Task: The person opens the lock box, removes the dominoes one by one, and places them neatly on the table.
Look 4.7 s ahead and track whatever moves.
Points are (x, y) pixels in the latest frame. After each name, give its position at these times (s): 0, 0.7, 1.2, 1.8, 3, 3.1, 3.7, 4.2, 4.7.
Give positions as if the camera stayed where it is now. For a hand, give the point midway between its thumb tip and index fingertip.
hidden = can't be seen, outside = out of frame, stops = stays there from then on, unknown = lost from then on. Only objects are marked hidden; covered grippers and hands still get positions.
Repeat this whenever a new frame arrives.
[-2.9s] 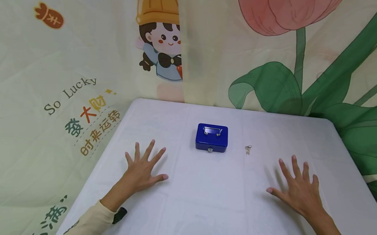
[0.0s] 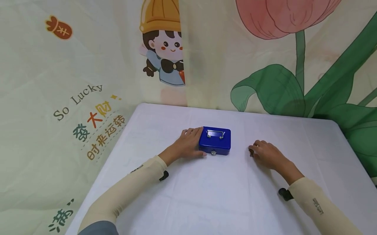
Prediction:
small silver keys on a ring: (252, 152) (248, 168) (242, 182) (242, 182) (242, 183) (242, 183) (242, 184) (233, 183) (221, 184)
left hand: (195, 140) (191, 148) (186, 154) stops
right hand: (240, 151) (236, 165) (233, 177) (233, 178) (234, 179) (234, 179) (233, 181) (225, 181) (214, 182)

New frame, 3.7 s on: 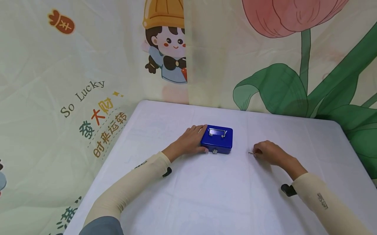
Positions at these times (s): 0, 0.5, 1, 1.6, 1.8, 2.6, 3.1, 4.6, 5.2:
small silver keys on a ring: (253, 153) (246, 154) (236, 156) (230, 159) (228, 159) (219, 157) (217, 156) (214, 154) (213, 154)
right hand: (243, 155) (236, 155) (227, 158) (220, 160) (217, 160) (209, 159) (207, 158) (203, 158) (202, 158)

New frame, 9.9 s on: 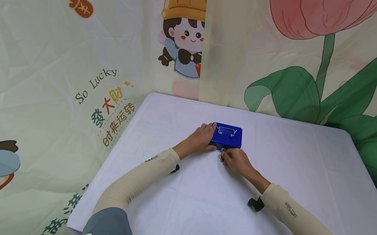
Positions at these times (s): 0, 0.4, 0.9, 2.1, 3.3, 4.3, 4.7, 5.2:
right hand: (211, 156) (212, 156) (213, 156) (212, 157) (223, 148) (225, 139) stops

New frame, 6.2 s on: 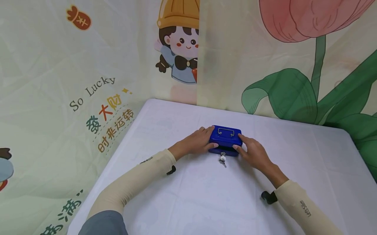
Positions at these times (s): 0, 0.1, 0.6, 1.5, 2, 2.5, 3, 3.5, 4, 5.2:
left hand: (206, 135) (206, 135) (206, 134) (206, 131) (205, 130) (206, 127) (206, 124) (206, 122) (206, 118) (205, 116)
right hand: (226, 139) (226, 139) (226, 138) (228, 138) (228, 136) (229, 132) (229, 129) (230, 126) (231, 123) (233, 122)

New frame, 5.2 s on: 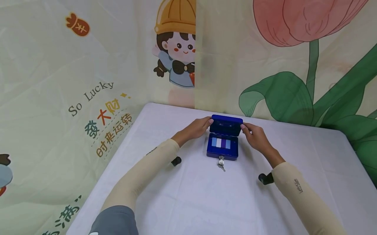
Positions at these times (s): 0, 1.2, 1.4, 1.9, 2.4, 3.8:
left hand: (203, 119) (203, 119) (202, 122) (200, 134) (203, 142) (202, 145)
right hand: (230, 124) (231, 124) (231, 126) (233, 128) (229, 129) (205, 143)

